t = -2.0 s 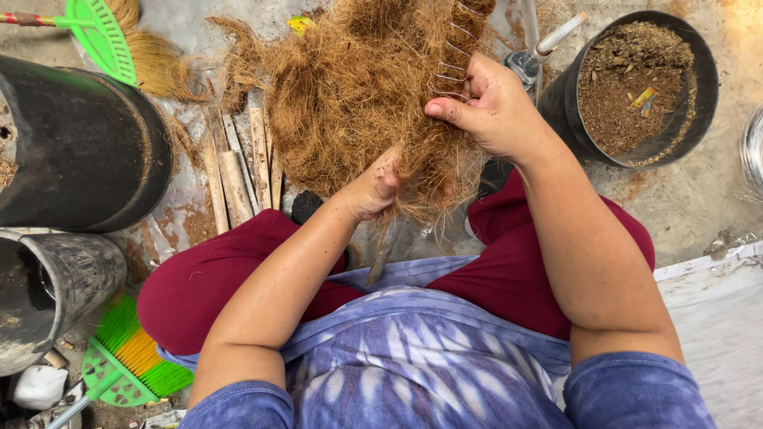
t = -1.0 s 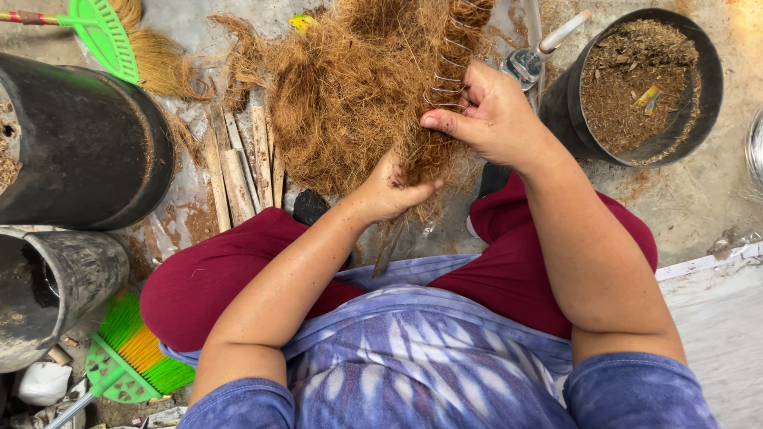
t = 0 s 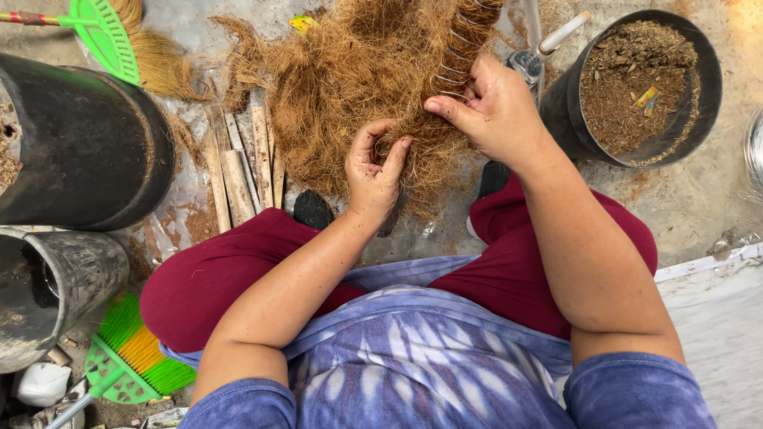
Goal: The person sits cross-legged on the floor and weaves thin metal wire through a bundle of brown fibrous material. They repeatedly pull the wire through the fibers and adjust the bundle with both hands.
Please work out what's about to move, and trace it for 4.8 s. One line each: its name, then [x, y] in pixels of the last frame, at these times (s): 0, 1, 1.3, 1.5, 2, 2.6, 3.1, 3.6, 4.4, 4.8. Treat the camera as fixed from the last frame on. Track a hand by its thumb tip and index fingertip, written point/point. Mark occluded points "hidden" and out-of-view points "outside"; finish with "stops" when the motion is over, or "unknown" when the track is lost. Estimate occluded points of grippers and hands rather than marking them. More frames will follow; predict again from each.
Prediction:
pole wrapped in brown coconut fiber: [444, 95] [424, 99] [423, 99] [428, 98] [427, 99] [425, 103] [430, 103] [432, 102] [415, 103] [426, 104]
thin silvery wire: [449, 81] [426, 95] [425, 97] [430, 93] [429, 98] [428, 108] [431, 109] [435, 107] [420, 105] [429, 108]
left hand: [404, 142]/[397, 126] [380, 144]/[388, 115] [417, 181]/[386, 119] [414, 161]/[391, 109] [414, 139]/[421, 111] [397, 141]/[433, 132] [388, 129]/[425, 132] [404, 135]/[402, 102] [412, 155]/[416, 109] [420, 144]/[424, 113]
right hand: [429, 105]/[451, 84] [402, 118]/[428, 103] [405, 119]/[418, 99] [408, 115]/[416, 90] [409, 120]/[418, 100] [411, 136]/[422, 114] [413, 156]/[429, 113] [423, 133]/[433, 105] [422, 136]/[430, 114] [415, 130]/[426, 107]

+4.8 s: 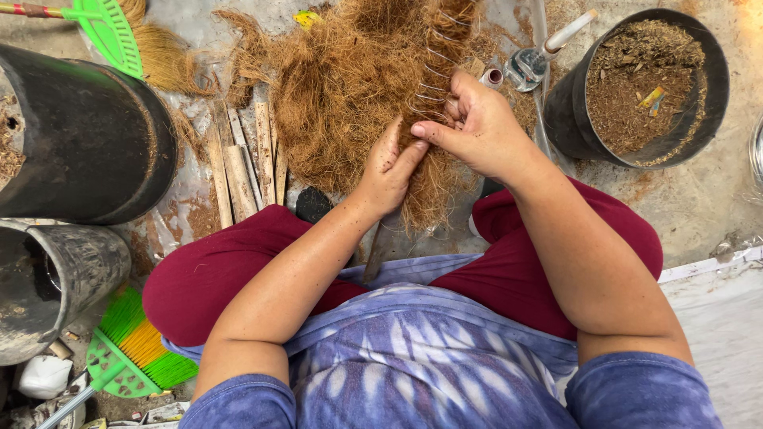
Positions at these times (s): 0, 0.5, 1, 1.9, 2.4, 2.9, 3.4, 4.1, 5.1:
pole wrapped in brown coconut fiber: [430, 101] [419, 101] [412, 101] [413, 102] [430, 101] [438, 102] [455, 96] [454, 90] [463, 84]
thin silvery wire: [434, 105] [436, 108] [434, 107] [424, 146] [446, 131] [439, 121] [462, 91] [463, 83] [476, 72]
left hand: [423, 142]/[428, 111] [415, 138]/[425, 116] [417, 135]/[423, 114] [399, 175]/[391, 102] [409, 158]/[417, 117] [415, 152]/[441, 138] [367, 134]/[384, 76] [413, 137]/[425, 123] [398, 177]/[377, 153]
right hand: [419, 127]/[430, 104] [423, 133]/[442, 114] [428, 128]/[436, 106] [402, 159]/[433, 157] [420, 141]/[455, 138] [411, 144]/[445, 122] [436, 111]/[437, 88] [432, 96]/[447, 82] [441, 80]/[451, 51]

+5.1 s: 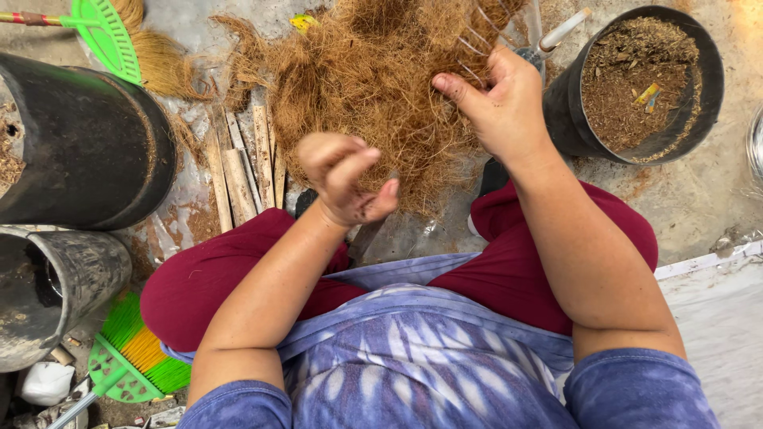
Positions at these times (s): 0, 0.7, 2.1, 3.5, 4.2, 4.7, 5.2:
pole wrapped in brown coconut fiber: [459, 83] [448, 79] [433, 87] [434, 93] [422, 96] [399, 97] [412, 99]
thin silvery wire: [471, 72] [458, 74] [438, 83] [438, 89] [423, 105] [426, 108] [427, 122]
left hand: [396, 177]/[375, 154] [428, 152]/[428, 144] [427, 139]/[394, 86] [422, 141]/[386, 101] [417, 146]/[420, 115] [417, 147]/[408, 105] [395, 109]/[398, 137]
right hand: [437, 81]/[446, 52] [427, 86]/[437, 61] [413, 102]/[418, 90] [414, 117]/[415, 92] [404, 131]/[431, 122] [435, 132]/[448, 104] [432, 135]/[471, 144]

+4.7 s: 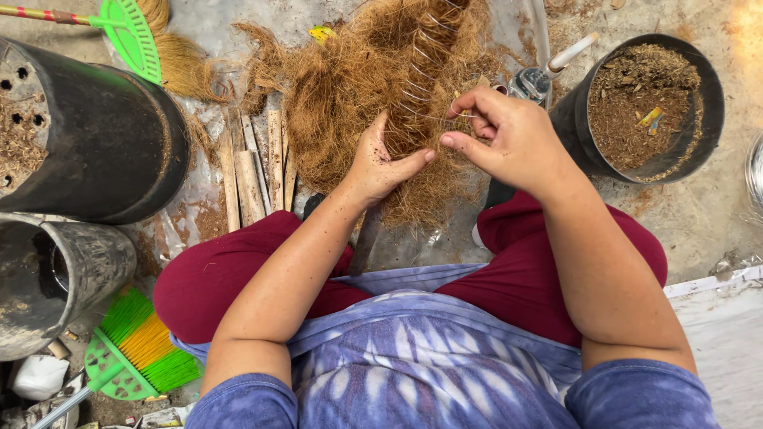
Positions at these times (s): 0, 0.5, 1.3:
pole wrapped in brown coconut fiber: [412, 107] [424, 111] [509, 113]
thin silvery wire: [439, 118] [440, 131] [424, 140]
left hand: [428, 156]/[420, 115] [407, 119]/[408, 147] [450, 181]/[438, 157]
right hand: [446, 142]/[460, 115] [445, 144]/[481, 155] [421, 124]/[411, 133]

